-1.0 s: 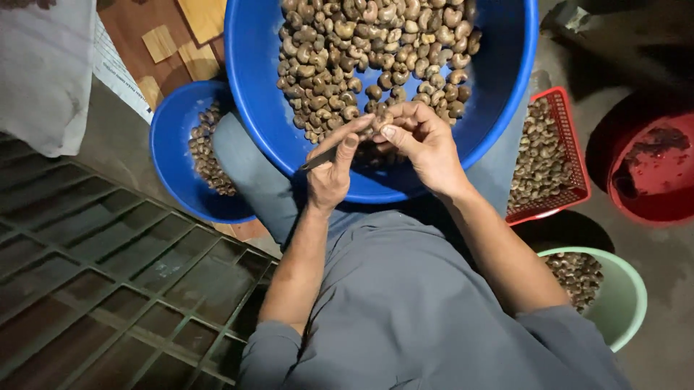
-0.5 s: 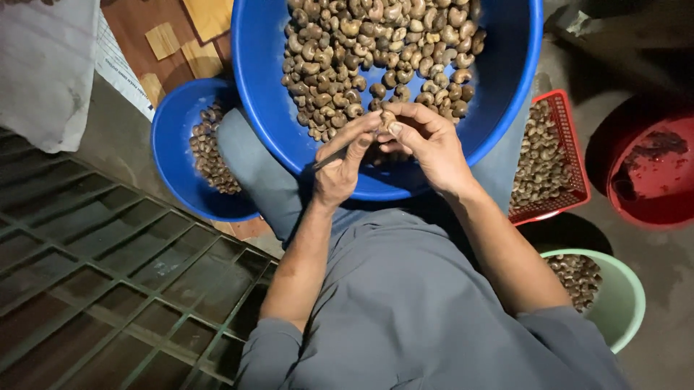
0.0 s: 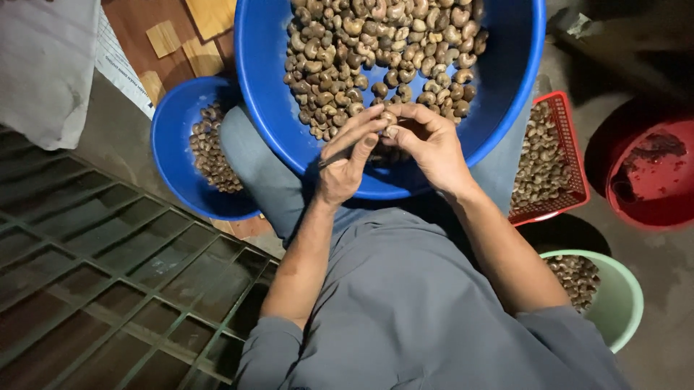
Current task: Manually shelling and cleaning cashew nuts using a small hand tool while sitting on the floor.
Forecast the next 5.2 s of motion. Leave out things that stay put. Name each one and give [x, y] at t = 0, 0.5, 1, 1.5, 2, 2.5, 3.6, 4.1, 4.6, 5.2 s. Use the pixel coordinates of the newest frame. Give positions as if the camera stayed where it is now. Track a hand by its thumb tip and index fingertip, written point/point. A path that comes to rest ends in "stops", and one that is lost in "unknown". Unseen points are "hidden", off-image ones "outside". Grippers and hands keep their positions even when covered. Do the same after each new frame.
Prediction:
brown cashew nut: [388, 118] [388, 120] [388, 119] [389, 119] [386, 120] [385, 122] [387, 120] [387, 117] [388, 123] [470, 135]
left hand: [374, 132]/[385, 116] [366, 128]/[379, 113] [371, 130]/[382, 115] [379, 136]/[390, 122] [375, 132]/[386, 118] [368, 130]/[379, 116] [368, 133]/[380, 118] [370, 138]/[380, 119] [368, 139]/[379, 123] [359, 128]/[375, 112]
right hand: [391, 128]/[388, 108] [390, 130]/[389, 107] [389, 131]/[389, 105] [396, 131]/[395, 105] [392, 127]/[389, 104] [386, 129]/[383, 109] [399, 122]/[380, 108] [403, 121]/[385, 100] [404, 121]/[385, 107] [480, 128]/[478, 111]

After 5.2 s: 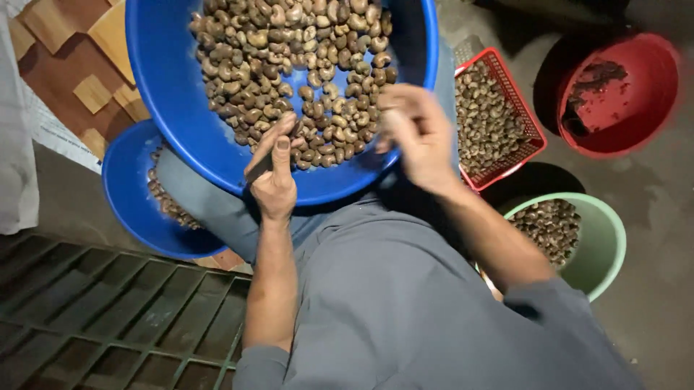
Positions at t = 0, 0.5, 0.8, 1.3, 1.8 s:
small dark metal knife: [260, 168] [255, 163] [251, 168] [246, 160] [250, 160]
left hand: [279, 139]/[290, 119] [278, 135]/[287, 120] [267, 137]/[278, 120] stops
right hand: [393, 108]/[387, 92] [536, 196]/[539, 197] [542, 175]/[546, 170] [319, 107]/[324, 108] [321, 106]/[306, 94]

